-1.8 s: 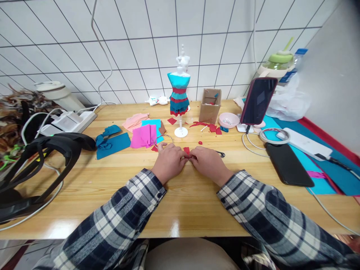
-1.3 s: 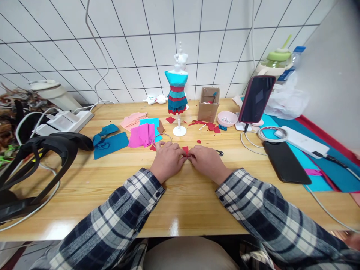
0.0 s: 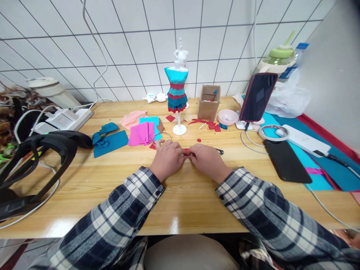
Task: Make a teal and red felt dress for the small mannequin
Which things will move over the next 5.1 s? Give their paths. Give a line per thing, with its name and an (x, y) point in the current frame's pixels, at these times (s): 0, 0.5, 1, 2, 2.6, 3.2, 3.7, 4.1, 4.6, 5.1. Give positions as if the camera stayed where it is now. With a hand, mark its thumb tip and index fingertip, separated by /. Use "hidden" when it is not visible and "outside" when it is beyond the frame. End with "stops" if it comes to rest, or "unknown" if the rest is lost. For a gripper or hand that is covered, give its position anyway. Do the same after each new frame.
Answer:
small red felt piece: (187, 151) (187, 153) (186, 154) (187, 155) (187, 155) (189, 153) (183, 148) (182, 146) stops
left hand: (187, 155)/(186, 156) (186, 156)/(186, 156) (187, 155)/(186, 156) (186, 156)/(185, 156) (186, 156)/(185, 158) (187, 155)/(187, 154) (181, 149)/(181, 149) (183, 146)/(181, 148) stops
right hand: (190, 155)/(191, 156) (190, 155)/(191, 156) (190, 155)/(191, 156) (190, 155)/(190, 157) (191, 155)/(190, 157) (191, 153)/(193, 155) (208, 140)/(207, 139) (217, 140)/(214, 138) (214, 141)/(213, 142) (202, 141)/(201, 142)

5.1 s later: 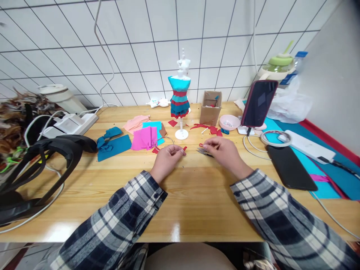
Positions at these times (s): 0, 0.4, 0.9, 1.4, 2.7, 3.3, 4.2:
small red felt piece: (185, 149) (190, 150) (191, 150) (192, 152) (193, 170) (191, 159) (190, 150)
left hand: (186, 149)/(184, 153) (189, 151)/(188, 153) (190, 153)/(189, 154) (192, 154)/(190, 156) (190, 166)/(193, 170) (187, 160)/(186, 162) (190, 152)/(189, 153)
right hand: (204, 146)/(203, 147) (189, 152)/(190, 154) (189, 152)/(191, 155) (190, 154)/(195, 157) (195, 161)/(192, 158) (195, 157)/(193, 159) (192, 153)/(195, 152)

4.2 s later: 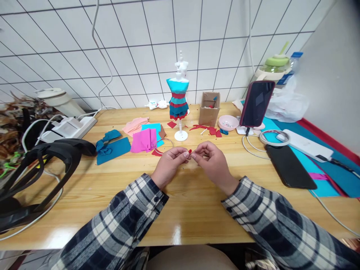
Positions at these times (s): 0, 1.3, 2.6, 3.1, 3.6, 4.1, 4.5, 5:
small red felt piece: (190, 151) (196, 167) (190, 157) (191, 159) (191, 159) (191, 159) (191, 156) (189, 158)
left hand: (190, 154)/(189, 154) (190, 165)/(192, 164) (191, 158)/(189, 161) (193, 159)/(190, 163) (193, 161)/(190, 164) (193, 161)/(192, 162) (191, 158)/(191, 154) (189, 158)/(189, 159)
right hand: (192, 155)/(195, 154) (192, 160)/(193, 162) (191, 158)/(189, 148) (190, 162)/(189, 159) (190, 162)/(190, 158) (193, 160)/(191, 160) (194, 156)/(192, 155) (190, 160)/(190, 159)

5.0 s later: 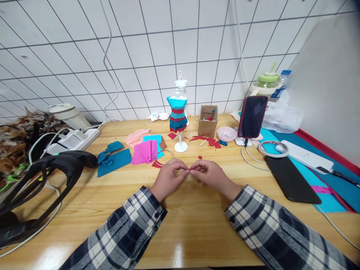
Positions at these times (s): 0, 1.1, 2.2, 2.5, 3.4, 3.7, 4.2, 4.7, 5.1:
small red felt piece: (189, 170) (190, 171) (196, 167) (191, 169) (185, 164) (183, 161) (186, 164) (188, 165) (188, 165)
black thread snips: hidden hidden hidden hidden (207, 159) (193, 163) (191, 168) stops
left hand: (189, 170)/(189, 172) (192, 176)/(192, 170) (188, 176)/(194, 170) (188, 169)/(189, 167) (182, 164)/(183, 166) (182, 162)/(182, 164) (185, 165)/(185, 166) stops
right hand: (191, 172)/(190, 171) (193, 171)/(193, 172) (193, 167)/(196, 171) (191, 170)/(193, 172) (208, 162)/(208, 163) (195, 164)/(194, 169) (190, 171)/(192, 177) stops

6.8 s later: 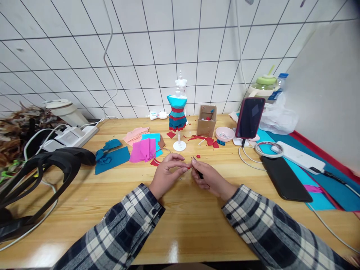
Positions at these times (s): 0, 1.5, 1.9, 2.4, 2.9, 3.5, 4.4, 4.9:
black thread snips: (199, 172) (203, 161) (204, 162) (200, 164) (189, 168) (192, 170) (201, 165) (207, 163)
left hand: (188, 168)/(188, 168) (189, 172)/(184, 158) (190, 169)/(189, 170) (189, 169)/(189, 171) (185, 165)/(184, 167) (188, 168)/(187, 170) (187, 166)/(188, 166) (189, 169)/(192, 168)
right hand: (191, 161)/(191, 171) (192, 164)/(195, 165) (192, 164)/(193, 164) (189, 169)/(190, 167) (191, 166)/(191, 172) (189, 167)/(192, 174) (197, 166)/(199, 166) (190, 168)/(191, 166)

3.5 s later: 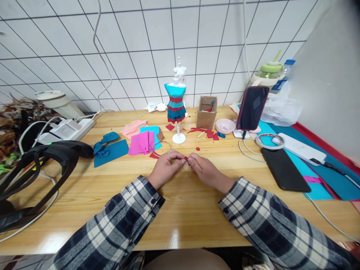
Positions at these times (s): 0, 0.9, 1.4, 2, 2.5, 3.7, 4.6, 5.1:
small red felt piece: (186, 158) (185, 155) (187, 159) (188, 158) (188, 158) (190, 169) (188, 158) (188, 161)
black thread snips: (190, 160) (200, 157) (206, 154) stops
left hand: (187, 160)/(186, 162) (186, 158)/(186, 158) (188, 161)/(191, 160) (188, 161)/(191, 161) (188, 160)/(186, 153) (187, 169)/(186, 168) (188, 159)/(186, 161) (188, 160)/(186, 162)
right hand: (188, 159)/(191, 166) (196, 158)/(198, 158) (189, 160)/(190, 158) (190, 159)/(189, 157) (193, 157)/(191, 157) (188, 166)/(191, 169) (188, 158)/(192, 160) (189, 161)/(192, 162)

